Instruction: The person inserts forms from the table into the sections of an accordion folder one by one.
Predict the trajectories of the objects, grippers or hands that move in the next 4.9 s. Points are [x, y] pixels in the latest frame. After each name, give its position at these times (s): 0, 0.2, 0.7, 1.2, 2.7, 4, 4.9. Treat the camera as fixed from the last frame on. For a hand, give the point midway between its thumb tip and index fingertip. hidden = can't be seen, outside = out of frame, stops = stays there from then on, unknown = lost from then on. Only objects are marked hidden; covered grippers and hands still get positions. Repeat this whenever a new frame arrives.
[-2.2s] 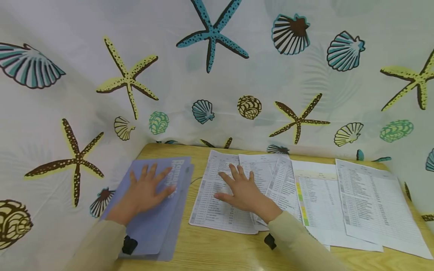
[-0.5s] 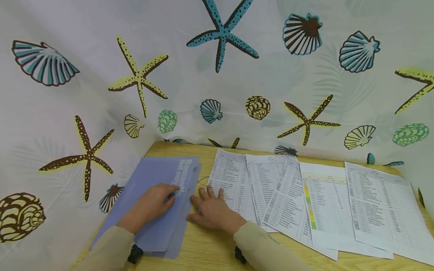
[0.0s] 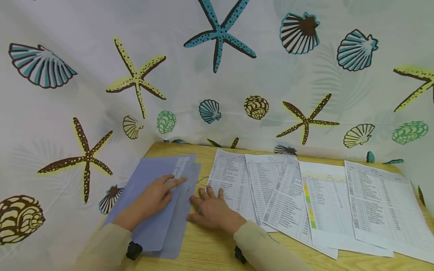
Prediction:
left hand: [171, 180] [171, 181] [172, 179] [162, 171] [139, 153] [149, 160] [149, 160]

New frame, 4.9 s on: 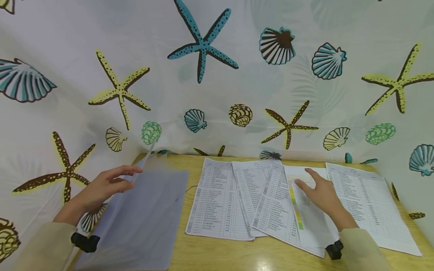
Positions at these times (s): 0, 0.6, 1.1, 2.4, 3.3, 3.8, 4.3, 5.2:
white form with gray printed table: [368, 205] [368, 205] [368, 205] [366, 205] [365, 205] hidden hidden [329, 197]
right hand: [281, 171] [327, 177] [363, 197] [369, 212] [370, 213] unknown

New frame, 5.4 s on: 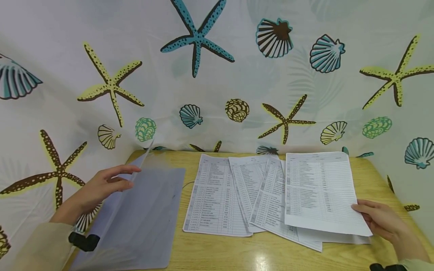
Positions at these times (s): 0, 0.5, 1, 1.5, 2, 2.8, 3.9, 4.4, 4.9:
white form with gray printed table: [321, 191] [305, 192] [289, 189] [272, 186] [256, 186] [225, 188] [194, 190] [183, 191] [171, 193]
right hand: [328, 196] [314, 194] [297, 189] [282, 185] [267, 183] [242, 184] [215, 183] [205, 182] [195, 183]

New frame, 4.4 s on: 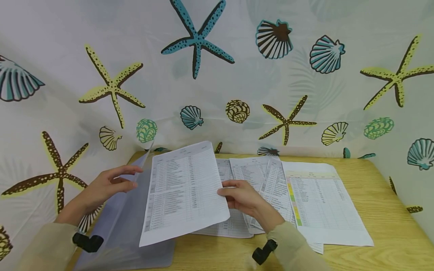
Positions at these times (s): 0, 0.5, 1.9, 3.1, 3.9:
white form with gray printed table: [184, 192] [172, 194] [158, 194] [151, 196] [147, 198]
right hand: [206, 183] [195, 184] [179, 185] [169, 187] [161, 190]

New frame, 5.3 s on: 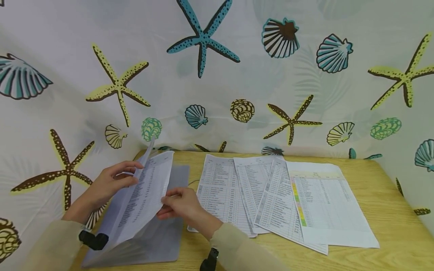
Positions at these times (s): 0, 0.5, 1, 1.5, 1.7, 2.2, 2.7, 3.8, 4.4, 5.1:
right hand: [156, 190] [153, 191] [152, 191] [157, 189] [165, 187] [196, 180] [226, 174] [285, 172] [318, 181] [336, 192]

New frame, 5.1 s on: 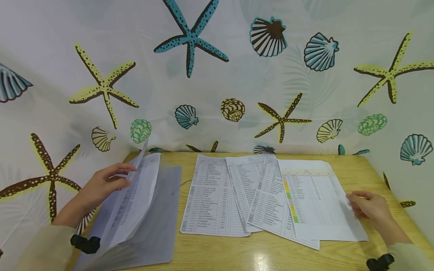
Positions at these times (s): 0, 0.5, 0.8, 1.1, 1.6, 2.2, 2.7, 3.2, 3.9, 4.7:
white form with colored stripe: [316, 199] [316, 199] [316, 199] [314, 199] [314, 199] [315, 197] [316, 195] [310, 190] [287, 185] [261, 186]
right hand: [326, 188] [325, 194] [322, 195] [320, 197] [318, 197] [320, 195] [321, 191] [315, 187] [294, 182] [269, 180]

